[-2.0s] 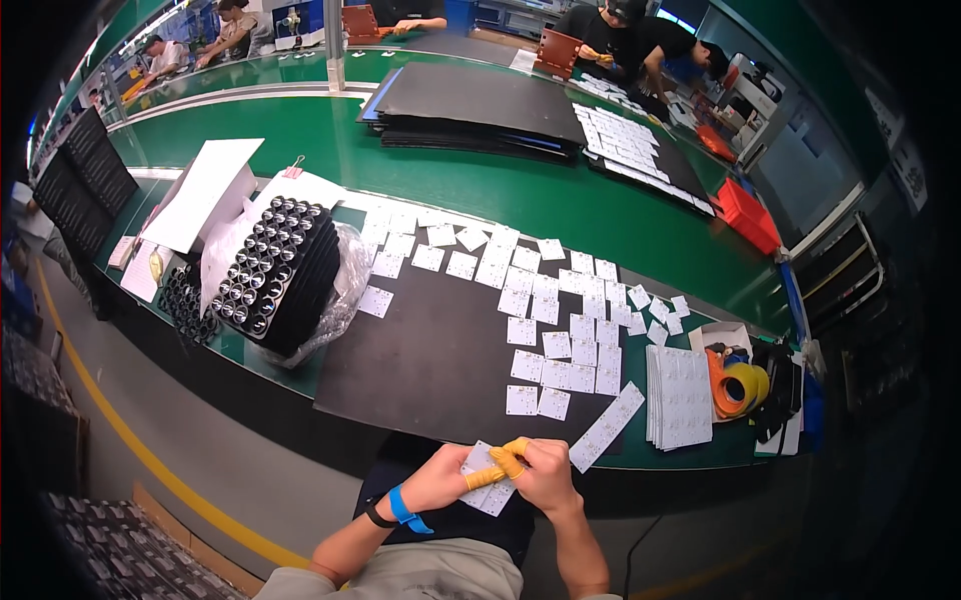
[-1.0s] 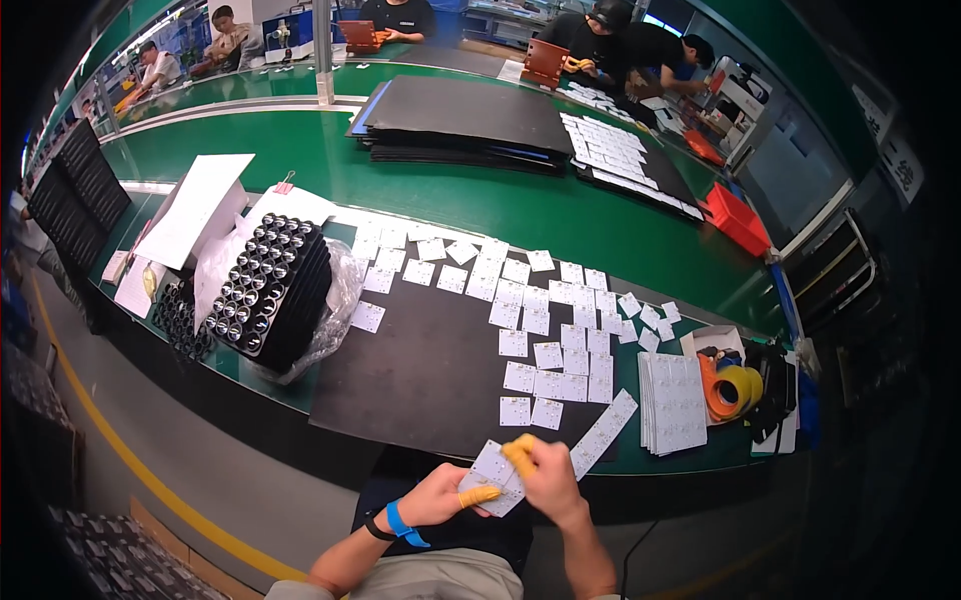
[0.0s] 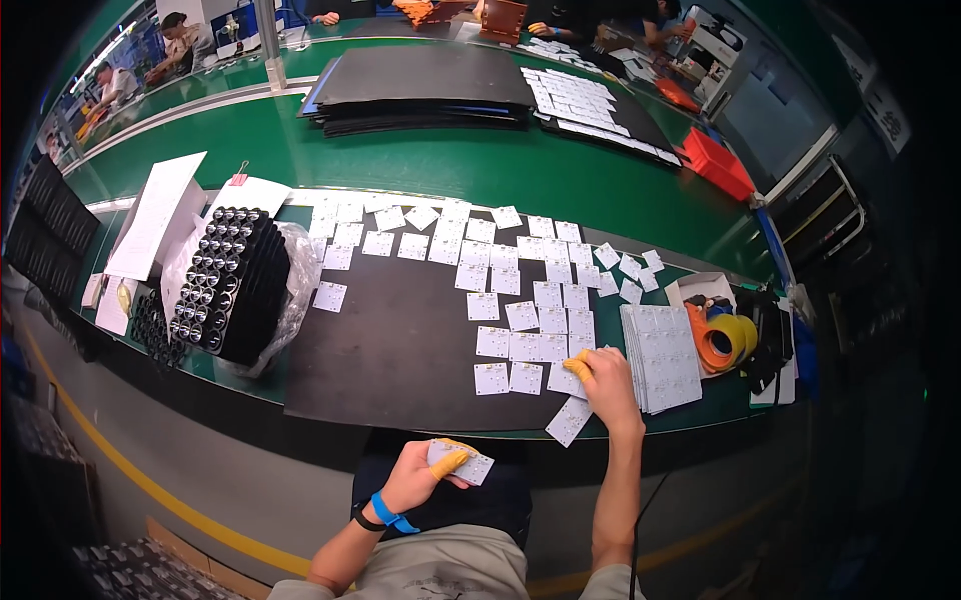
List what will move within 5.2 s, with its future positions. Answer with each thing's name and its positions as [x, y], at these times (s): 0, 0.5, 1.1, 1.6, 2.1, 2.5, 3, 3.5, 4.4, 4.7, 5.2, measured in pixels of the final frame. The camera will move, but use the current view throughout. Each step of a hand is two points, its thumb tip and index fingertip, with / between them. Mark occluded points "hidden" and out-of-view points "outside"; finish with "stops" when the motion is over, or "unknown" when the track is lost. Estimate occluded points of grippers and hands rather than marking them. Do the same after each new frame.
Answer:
long white circuit board strip: [578, 409] [578, 409] [589, 390] [591, 395] [603, 394] [607, 386] [602, 394] [602, 394] [602, 394] [602, 394] [623, 411]
small white circuit board: [443, 456] [434, 450] [433, 453] [433, 454] [434, 454] [435, 455] [481, 422] [475, 416] [466, 413] [479, 401] [480, 402]
small white circuit board: [475, 468] [467, 462] [465, 464] [466, 465] [466, 465] [466, 466] [521, 423] [505, 417] [525, 408] stops
right hand: [569, 363]/[580, 365] [557, 361]/[575, 355] [548, 418]/[578, 374] [544, 436]/[558, 402] [577, 435]/[583, 418] [552, 424]/[577, 385] [509, 430]/[523, 415] [495, 419]/[499, 419] [519, 442]/[520, 423] [546, 443]/[555, 423] [633, 454]/[635, 439]

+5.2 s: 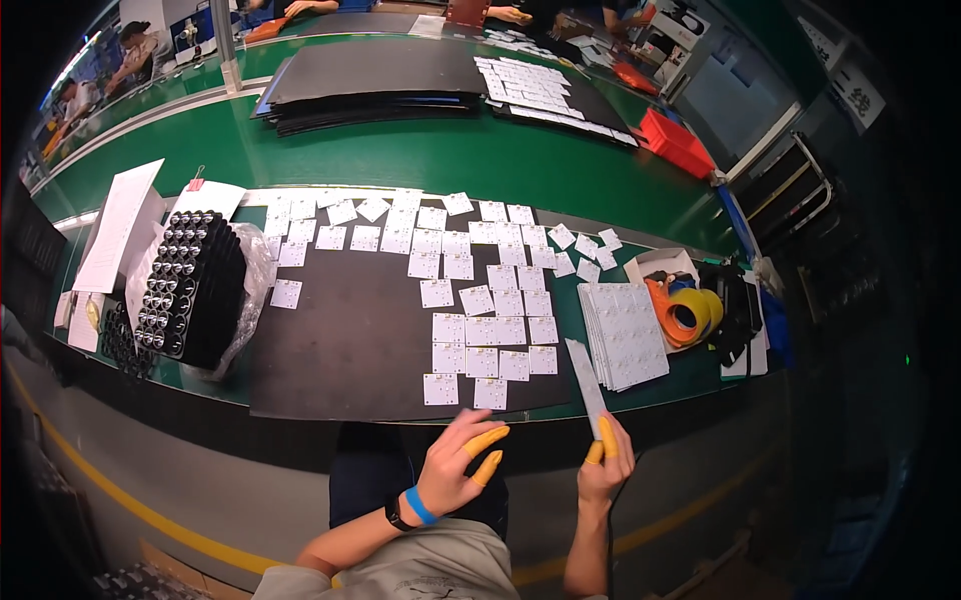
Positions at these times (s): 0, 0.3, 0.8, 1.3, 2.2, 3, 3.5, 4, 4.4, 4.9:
long white circuit board strip: [589, 390] [527, 424] [462, 473] [442, 466] [426, 434] [436, 474] [464, 508] [453, 524] [404, 478] [318, 431]
left hand: [496, 456]/[505, 433] [510, 419]/[521, 377] [468, 490]/[486, 461] [447, 475]/[464, 445] [426, 436]/[441, 423] [438, 498]/[450, 479] [451, 523]/[479, 521] [447, 549]/[451, 573] [390, 491]/[415, 515] [313, 439]/[355, 456]
right hand: [603, 433]/[604, 418] [522, 484]/[544, 454] [468, 458]/[461, 433] [442, 456]/[454, 437] [426, 426]/[439, 415] [444, 453]/[463, 451] [487, 491]/[504, 493] [494, 465]/[485, 492] [419, 454]/[424, 455] [315, 389]/[332, 402]

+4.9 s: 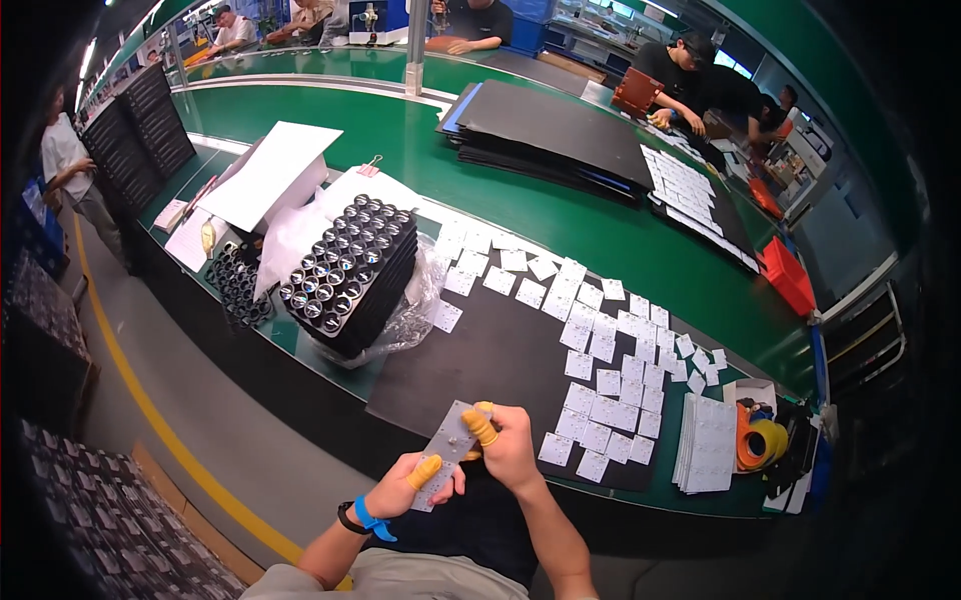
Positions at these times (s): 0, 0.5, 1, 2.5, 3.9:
long white circuit board strip: [446, 453] [406, 459] [403, 466] [381, 467] [408, 430]
small white circuit board: hidden hidden [422, 379] [427, 347] hidden
left hand: [436, 457]/[459, 483] [389, 452]/[421, 461] [399, 461]/[422, 442] [379, 456]/[399, 436] [403, 431]/[418, 442]
right hand: [460, 416]/[465, 431] [400, 411]/[415, 410] [423, 365]/[422, 380] [410, 388]/[427, 353] [417, 390]/[423, 385]

